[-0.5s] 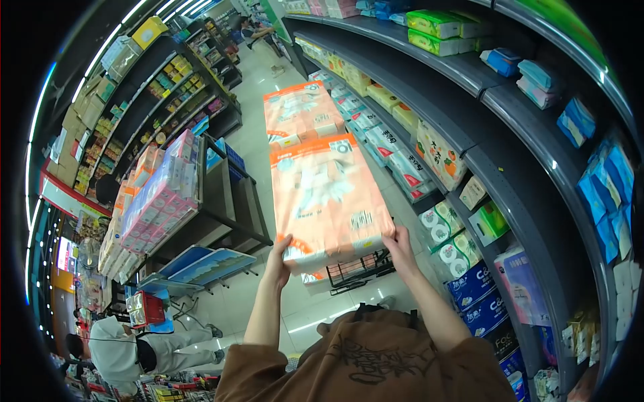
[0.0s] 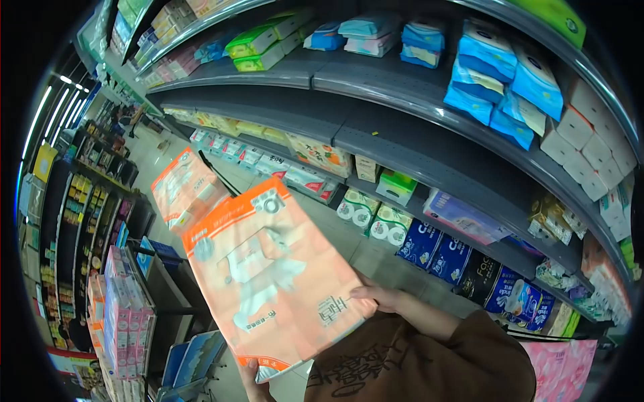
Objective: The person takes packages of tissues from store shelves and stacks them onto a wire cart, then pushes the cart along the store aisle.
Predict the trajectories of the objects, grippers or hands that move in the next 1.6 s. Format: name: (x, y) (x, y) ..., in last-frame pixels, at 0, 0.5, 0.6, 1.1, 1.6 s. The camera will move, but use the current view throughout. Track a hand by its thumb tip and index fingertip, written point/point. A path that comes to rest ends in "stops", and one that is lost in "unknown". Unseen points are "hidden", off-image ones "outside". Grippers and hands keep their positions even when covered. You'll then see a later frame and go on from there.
large orange tissue package: (277, 276) (422, 201) (447, 202) (481, 189) (471, 161)
left hand: (249, 358)/(245, 338) (361, 244)/(368, 240) (401, 227)/(397, 215) (442, 252)/(432, 228) (410, 268)/(410, 256)
right hand: (353, 291)/(339, 266) (491, 249)/(479, 231) (501, 259)/(490, 242) (473, 238)/(500, 228) (468, 223)/(473, 215)

